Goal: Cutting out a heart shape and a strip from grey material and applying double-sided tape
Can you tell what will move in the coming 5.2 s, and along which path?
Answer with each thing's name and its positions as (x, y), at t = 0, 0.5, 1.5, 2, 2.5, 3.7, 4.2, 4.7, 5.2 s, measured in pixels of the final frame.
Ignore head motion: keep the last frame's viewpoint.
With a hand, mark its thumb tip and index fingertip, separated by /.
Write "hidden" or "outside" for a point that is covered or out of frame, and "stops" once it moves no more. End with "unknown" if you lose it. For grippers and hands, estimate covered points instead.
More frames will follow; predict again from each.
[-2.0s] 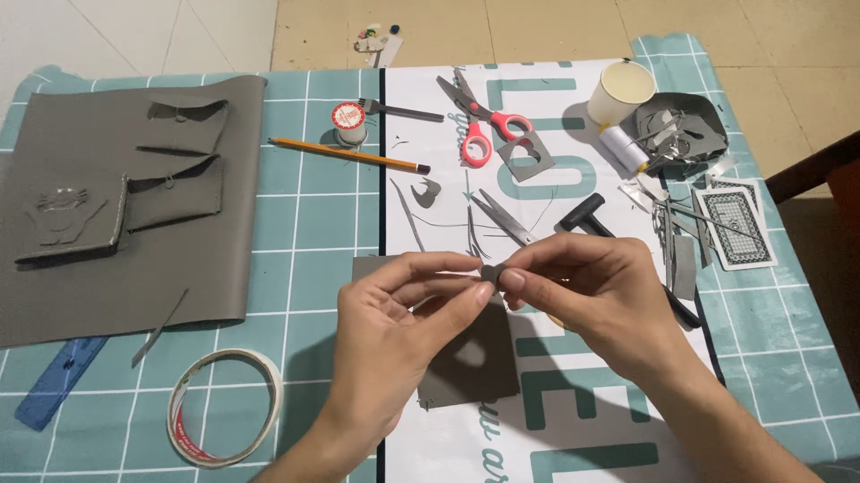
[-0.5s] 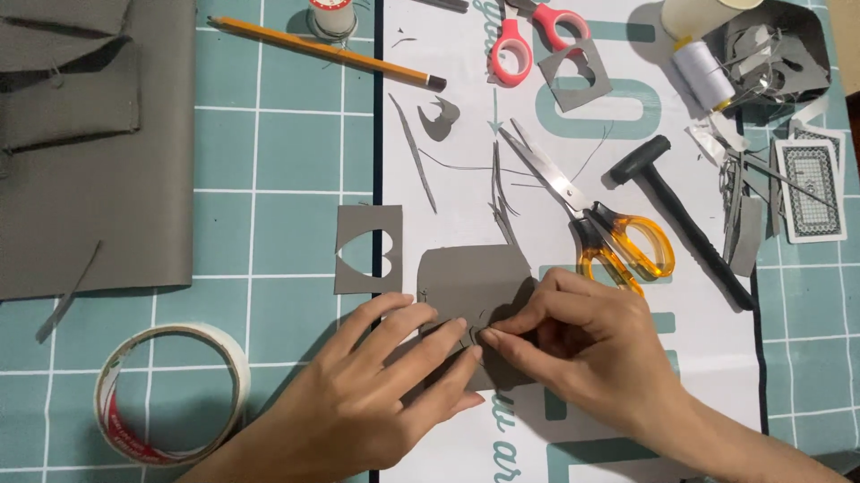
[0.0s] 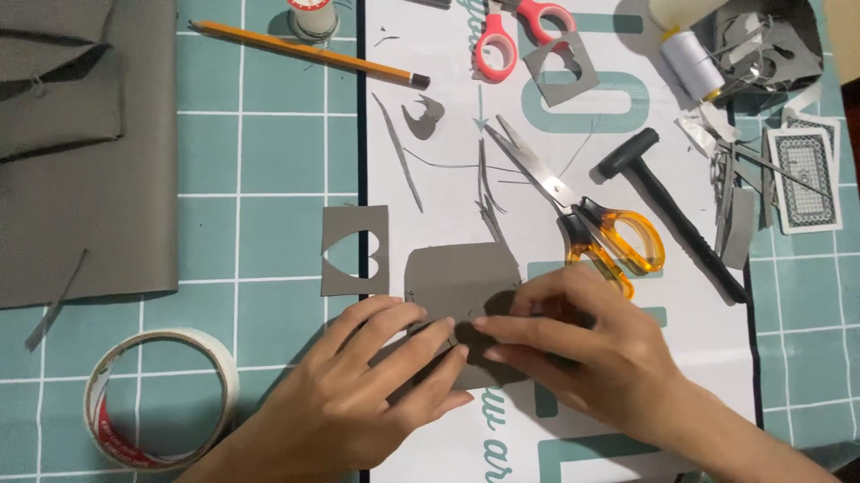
small grey half-heart piece: (466, 331) (496, 322) (510, 247) (492, 256) (501, 275) (502, 279) (501, 278) (508, 275) (510, 293)
orange-handled scissors: (570, 209) (570, 209) (596, 225) (572, 334) (525, 392) (536, 372) (553, 369) (615, 339) (546, 379)
left hand: (475, 393)/(456, 354) (482, 373)/(450, 329) (501, 273)/(500, 238) (484, 283)/(477, 253) (491, 299)/(488, 278) (493, 306)/(490, 287) (486, 295)/(489, 276) (493, 295)/(493, 269) (496, 308)/(497, 284)
right hand: (496, 342)/(482, 320) (521, 331)/(528, 321) (635, 285)/(647, 279) (584, 444)/(517, 362) outside/(454, 349) outside/(487, 372) outside/(504, 381) outside/(548, 368) outside/(495, 399)

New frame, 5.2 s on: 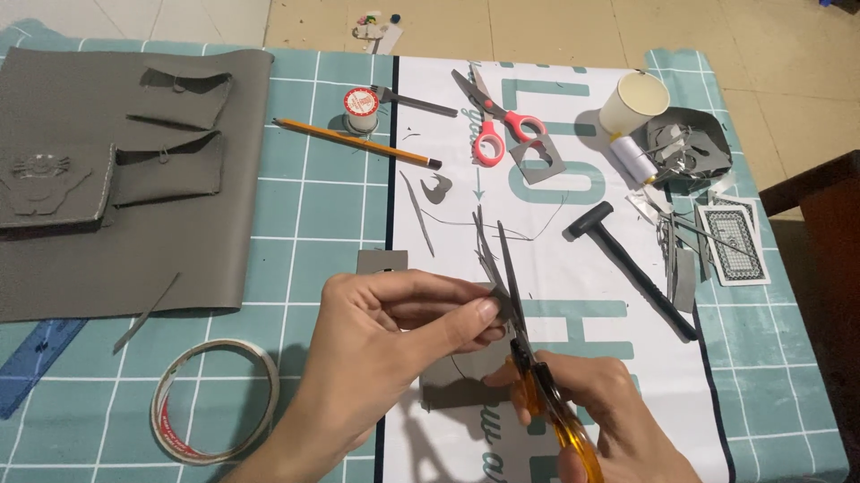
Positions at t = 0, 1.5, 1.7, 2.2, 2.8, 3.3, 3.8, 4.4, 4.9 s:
small grey half-heart piece: (500, 302) (487, 286) (491, 286) (549, 293) (480, 344) (454, 346) (466, 355) stops
orange-handled scissors: (524, 354) (576, 288) (569, 287) (569, 277) stops
left hand: (490, 310)/(491, 298) (482, 299)/(490, 270) (486, 302)/(495, 270) (490, 328)/(485, 303) (466, 387)/(438, 333) (470, 388)/(433, 348) (470, 397)/(454, 360) (473, 395)/(452, 360) (476, 391)/(452, 357)
right hand: (567, 437)/(491, 400) (598, 341)/(611, 303) (587, 329)/(594, 295) (562, 296)/(565, 292) (495, 353)/(488, 349) (474, 350)/(468, 353) (489, 363)/(485, 338) (480, 370)/(475, 352) (481, 367)/(481, 349)

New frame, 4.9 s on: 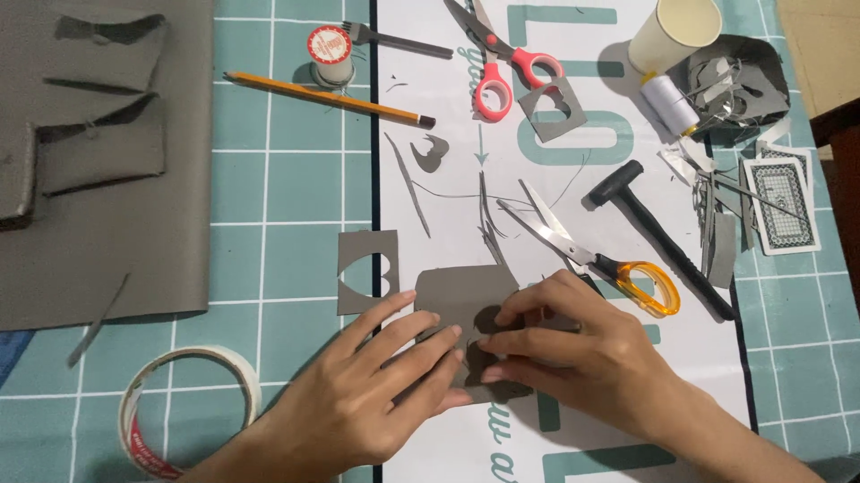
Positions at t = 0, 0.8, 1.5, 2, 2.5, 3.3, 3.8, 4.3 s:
grey rectangle with heart-shaped hole: (368, 271) (368, 271) (371, 276) (373, 295) stops
roll of double-sided tape: (189, 413) (189, 413) (189, 413) (189, 413) (171, 394) (468, 468) (484, 448) outside
left hand: (483, 394)/(455, 358) (403, 351)/(396, 317) (370, 311)/(352, 249) (359, 313)/(321, 241) (221, 427)/(209, 411) outside/(483, 417) (507, 473)/(495, 438) outside/(545, 465)
right hand: (489, 365)/(488, 345) (567, 278)/(567, 257) (566, 279)/(564, 250) (571, 266)/(576, 242) (593, 247)/(597, 228) (509, 439)/(527, 400) (510, 457)/(535, 426) (583, 440)/(584, 442)

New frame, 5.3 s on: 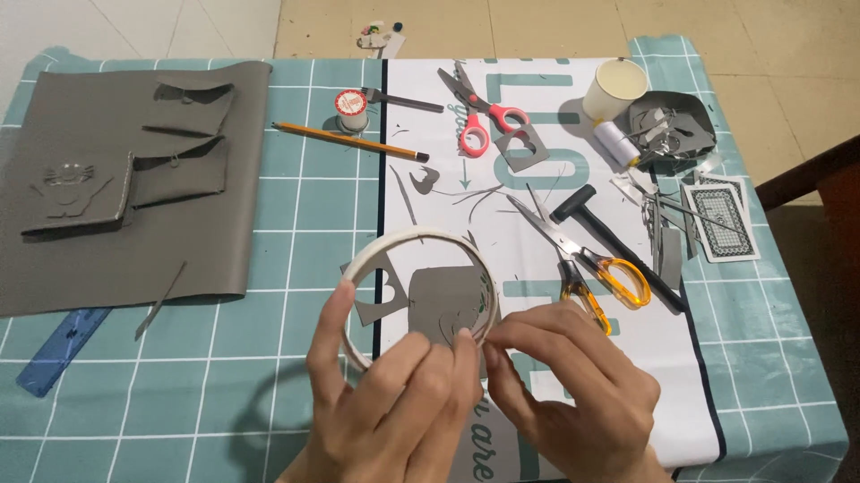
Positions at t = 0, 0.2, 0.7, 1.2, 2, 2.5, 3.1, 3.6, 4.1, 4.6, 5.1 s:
small grey half-heart piece: (454, 326) (454, 326) (454, 326) (459, 328) (477, 341) (483, 339) (493, 345) (494, 343) (495, 344) (492, 350) (491, 353)
roll of double-sided tape: (419, 303) (418, 310) (256, 315) (264, 330) stops
small piece of double-sided tape: hidden (492, 345) (565, 275) (512, 322) (496, 346) (500, 350) (502, 364) (501, 351) (496, 349) (492, 352) (489, 354)
left hand: (468, 347)/(469, 349) (478, 357)/(477, 343) (313, 357)/(305, 345) (467, 351)/(459, 336) (456, 331)/(467, 334) (480, 362)/(471, 331) (490, 364)/(482, 346) (490, 362)/(485, 347) (491, 363)/(486, 350) (492, 368)/(484, 353) (480, 364)/(475, 354)
right hand: (493, 337)/(495, 344) (497, 350)/(499, 349) (578, 290)/(568, 274) (525, 323)/(526, 278) (510, 361)/(507, 343) (512, 362)/(510, 347) (513, 364)/(572, 314) (519, 350)/(517, 345) (508, 347)/(506, 345) (503, 350)/(504, 344) (497, 362)/(505, 329)

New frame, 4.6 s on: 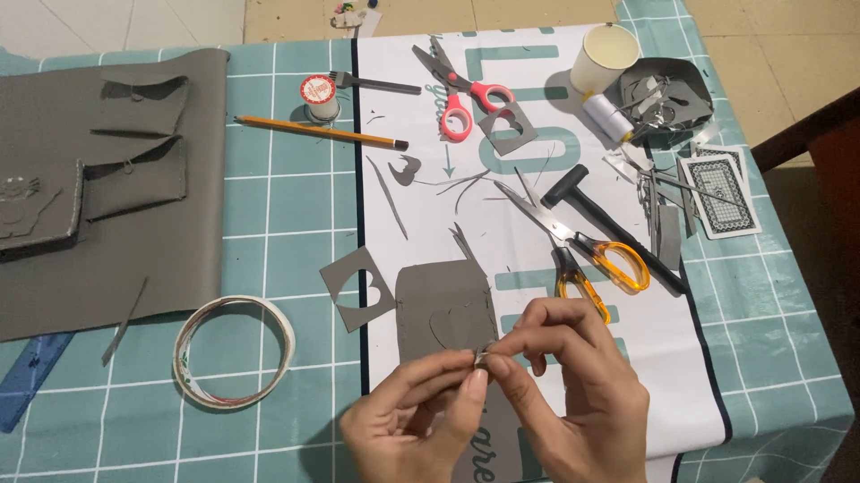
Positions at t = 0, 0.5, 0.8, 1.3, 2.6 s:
small grey half-heart piece: (481, 357) (480, 358) (482, 364) (483, 348) (445, 237)
small piece of double-sided tape: (481, 358) (478, 360) (480, 364) (483, 348) (445, 236)
left hand: (482, 374)/(473, 357) (470, 370)/(464, 357) (484, 375)/(480, 363) (478, 363)/(485, 352) (436, 257)/(443, 244)
right hand: (492, 357)/(493, 350) (487, 369)/(494, 333) (492, 366)/(497, 354) (499, 351)/(498, 337) (457, 253)/(454, 241)

